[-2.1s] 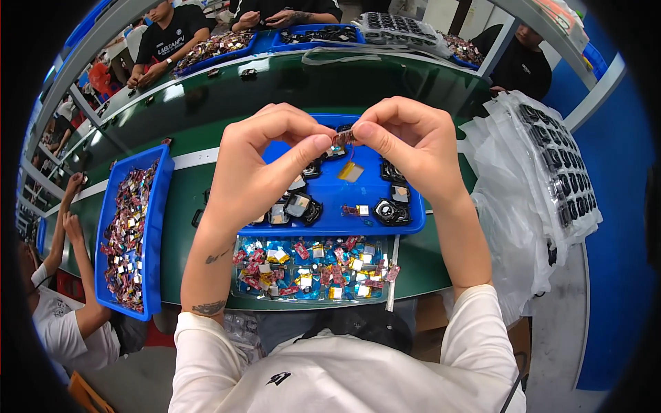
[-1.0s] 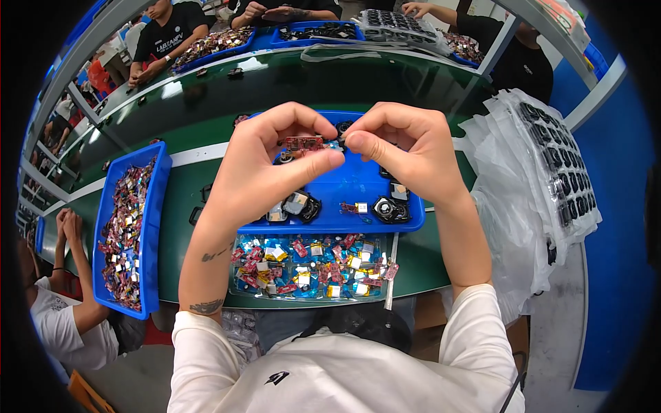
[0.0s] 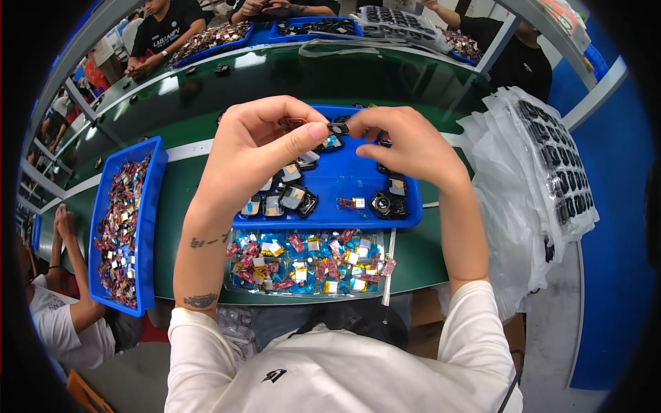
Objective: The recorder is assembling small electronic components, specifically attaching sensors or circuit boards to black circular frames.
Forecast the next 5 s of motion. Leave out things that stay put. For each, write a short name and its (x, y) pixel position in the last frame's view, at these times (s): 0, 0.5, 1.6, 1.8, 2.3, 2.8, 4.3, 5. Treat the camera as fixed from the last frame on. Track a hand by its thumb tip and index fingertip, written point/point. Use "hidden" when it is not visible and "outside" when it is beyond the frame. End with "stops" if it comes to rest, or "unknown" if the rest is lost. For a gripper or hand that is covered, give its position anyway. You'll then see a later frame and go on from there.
red circuit board with wired battery: (292, 124) (288, 127) (298, 136) (299, 134) (294, 138) (329, 115) (435, 118) (423, 118)
black plastic watch casing: (384, 166) (388, 157) (342, 133) (341, 134) (334, 141) (349, 118) (439, 121) (426, 121)
red circuit board with wired battery: (349, 203) (349, 203) (349, 203) (349, 203) (349, 203) (349, 203) (349, 203) (335, 193)
left hand: (325, 129)/(324, 128) (326, 130)/(324, 130) (325, 132)/(326, 130) (326, 128)/(327, 128) (319, 128)/(318, 125) (318, 124)/(313, 119) (288, 90)/(284, 117) (326, 163)/(333, 153)
right hand: (355, 147)/(360, 139) (397, 158)/(395, 146) (333, 137)/(322, 123) (331, 138)/(322, 124) (332, 129)/(318, 122) (354, 105)/(341, 98) (440, 114)/(441, 120) (353, 183)/(351, 184)

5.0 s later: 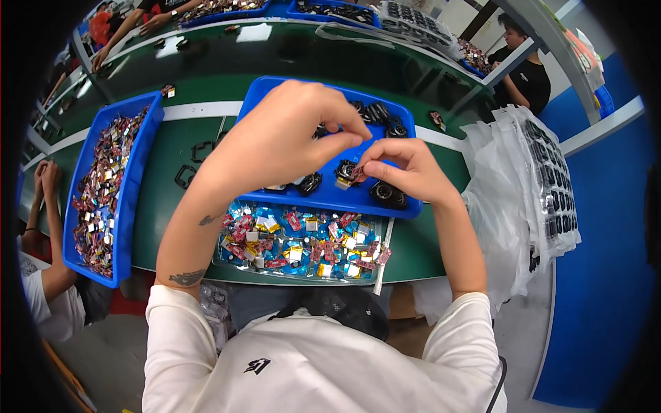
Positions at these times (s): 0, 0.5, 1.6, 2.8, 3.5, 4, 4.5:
red circuit board with wired battery: (357, 172) (367, 128) (351, 114) (356, 113) (346, 101) (338, 111) (339, 113)
black plastic watch casing: (346, 170) (346, 170) (346, 170) (346, 170) (344, 158) (367, 122) (370, 123)
left hand: (349, 142)/(356, 133) (349, 130)/(352, 119) (361, 131)/(357, 123) (370, 126)/(363, 127) (362, 111)/(356, 112) (348, 111)/(342, 110) (348, 111)/(345, 115)
right hand: (365, 168)/(361, 168) (377, 125)/(369, 127) (390, 119)/(383, 113) (389, 118)/(385, 125) (352, 170)/(343, 151) (360, 131)/(350, 105) (363, 127)/(352, 99)

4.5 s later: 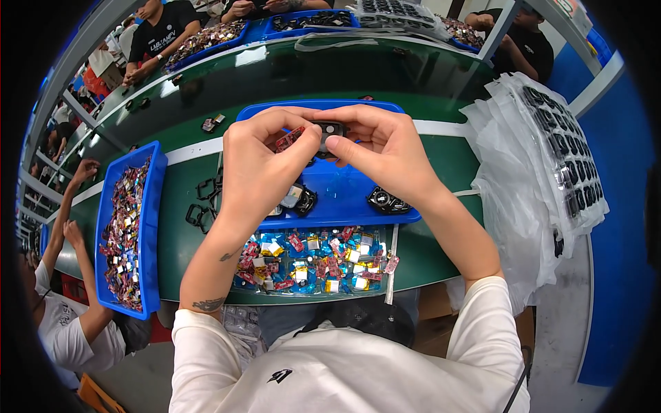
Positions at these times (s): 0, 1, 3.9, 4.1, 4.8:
red circuit board with wired battery: (288, 139) (338, 124) (410, 118) stops
black plastic watch casing: (328, 137) (354, 126) (411, 120) stops
left hand: (312, 129)/(313, 132) (332, 137)/(332, 136) unknown
right hand: (330, 141)/(314, 115) (351, 118)/(349, 106) unknown

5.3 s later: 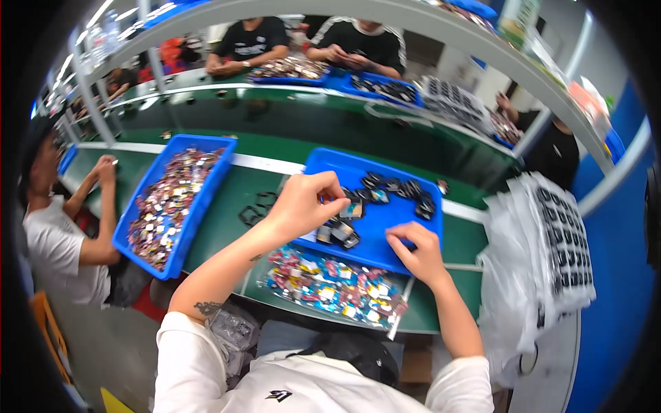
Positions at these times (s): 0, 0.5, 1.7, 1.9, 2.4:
black plastic watch casing: hidden (399, 235) (383, 229) (379, 238) (379, 238)
left hand: (346, 202)/(335, 199) (388, 233)/(385, 232) (377, 222)/(372, 221) (369, 215)/(370, 203) (308, 351)/(301, 344)
right hand: (391, 239)/(392, 234) (391, 240)/(389, 235) (403, 229)/(403, 219) (416, 222)/(409, 210) (366, 375)/(378, 368)

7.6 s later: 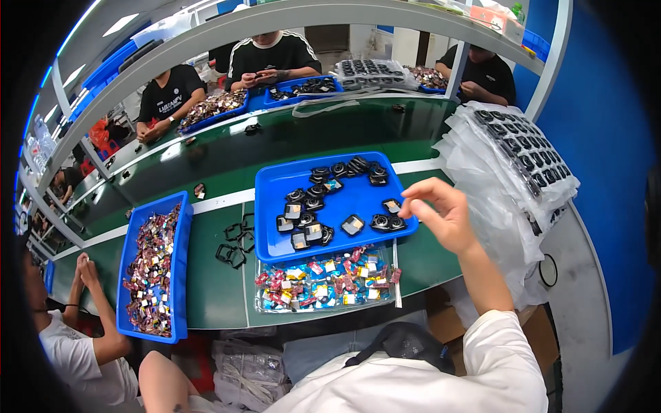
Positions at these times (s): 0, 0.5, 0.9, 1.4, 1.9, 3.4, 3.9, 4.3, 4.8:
black watch casing with blue tab: (333, 186) (333, 186) (333, 186) (333, 186) (339, 188) (339, 171) (347, 206) (349, 196) (349, 196)
red circuit board with wired battery: hidden hidden hidden (276, 278) (330, 233) (338, 236) (329, 159) (330, 162) (333, 155)
right hand: (417, 204)/(409, 195) (379, 223)/(374, 217) (373, 222)/(367, 219) (349, 192)/(342, 186) (343, 197)/(339, 182) (341, 163)/(347, 162) (347, 198)/(348, 192) (343, 158)/(341, 151) (342, 148)/(341, 142)

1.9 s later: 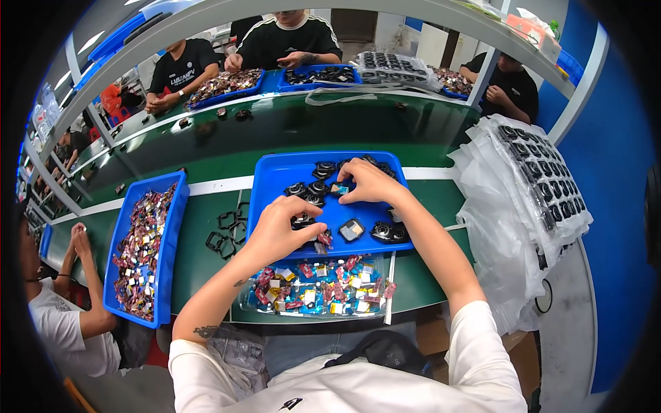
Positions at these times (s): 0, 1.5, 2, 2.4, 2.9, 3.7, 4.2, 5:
black watch casing with blue tab: (340, 189) (340, 173) (346, 209) (347, 204) stops
red circuit board with wired battery: (323, 239) (332, 241) (328, 160) (329, 164) (332, 157) (335, 167) (319, 176) (306, 173)
left hand: (321, 227)/(318, 214) (328, 238)/(326, 228) (323, 160)/(318, 160) (324, 165)/(319, 165) (330, 163)/(326, 162) (326, 173)/(324, 161) (338, 178)/(334, 175) (329, 176)/(329, 175)
right hand: (344, 197)/(342, 180) (345, 163)/(351, 162) (348, 201)/(350, 194) (344, 163)/(342, 154) (344, 150)/(344, 143) (350, 169)/(352, 163) (353, 161)/(352, 160) (362, 199)/(354, 185)

